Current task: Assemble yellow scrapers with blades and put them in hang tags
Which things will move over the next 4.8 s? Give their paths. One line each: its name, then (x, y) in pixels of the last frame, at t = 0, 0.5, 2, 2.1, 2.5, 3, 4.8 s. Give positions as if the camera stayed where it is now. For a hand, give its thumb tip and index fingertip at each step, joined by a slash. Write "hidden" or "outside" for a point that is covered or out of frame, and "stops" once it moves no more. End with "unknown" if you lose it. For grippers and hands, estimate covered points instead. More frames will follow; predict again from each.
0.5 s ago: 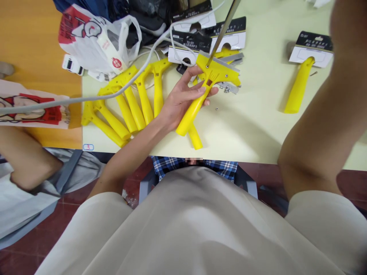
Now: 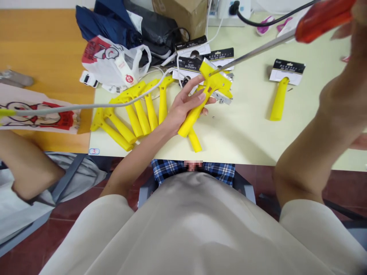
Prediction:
yellow scraper with blade: (205, 95) (200, 88) (172, 65) (171, 64) (174, 25) (183, 25) (197, 68)
red-handled screwdriver: hidden (280, 34) (224, 37) (236, 35) (303, 49) (274, 61) hidden
black and white hang tag: (188, 67) (188, 67) (193, 71) (200, 67) (257, 70) (247, 94) hidden
left hand: (205, 92)/(204, 77) (200, 90)/(196, 74) (167, 67)/(171, 52) (165, 67)/(172, 51) (162, 8)/outside (174, 18)/outside (198, 61)/(180, 20)

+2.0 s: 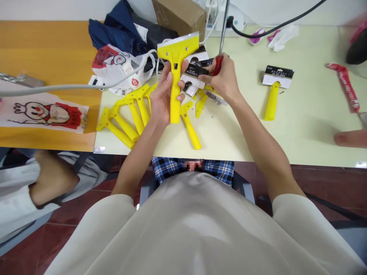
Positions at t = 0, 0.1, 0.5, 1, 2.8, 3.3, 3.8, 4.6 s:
yellow scraper with blade: (176, 70) (175, 70) (179, 38) (186, 38) (198, 73) (218, 94) (219, 92) (213, 85)
red-handled screwdriver: (221, 47) (231, 46) (287, 58) (264, 68) hidden (242, 81) (247, 81) (237, 83)
black and white hang tag: (195, 76) (200, 72) (246, 74) (239, 93) hidden (224, 87) (227, 80) (220, 73)
left hand: (171, 73)/(176, 60) (170, 72)/(176, 59) (169, 25)/outside (179, 32)/outside (198, 67)/(183, 34) (202, 63)/(211, 53) (208, 88)/(206, 65) (200, 77)/(198, 67)
right hand: (194, 77)/(214, 68) (201, 73)/(221, 66) (247, 79)/(260, 73) (236, 97)/(247, 90) unknown

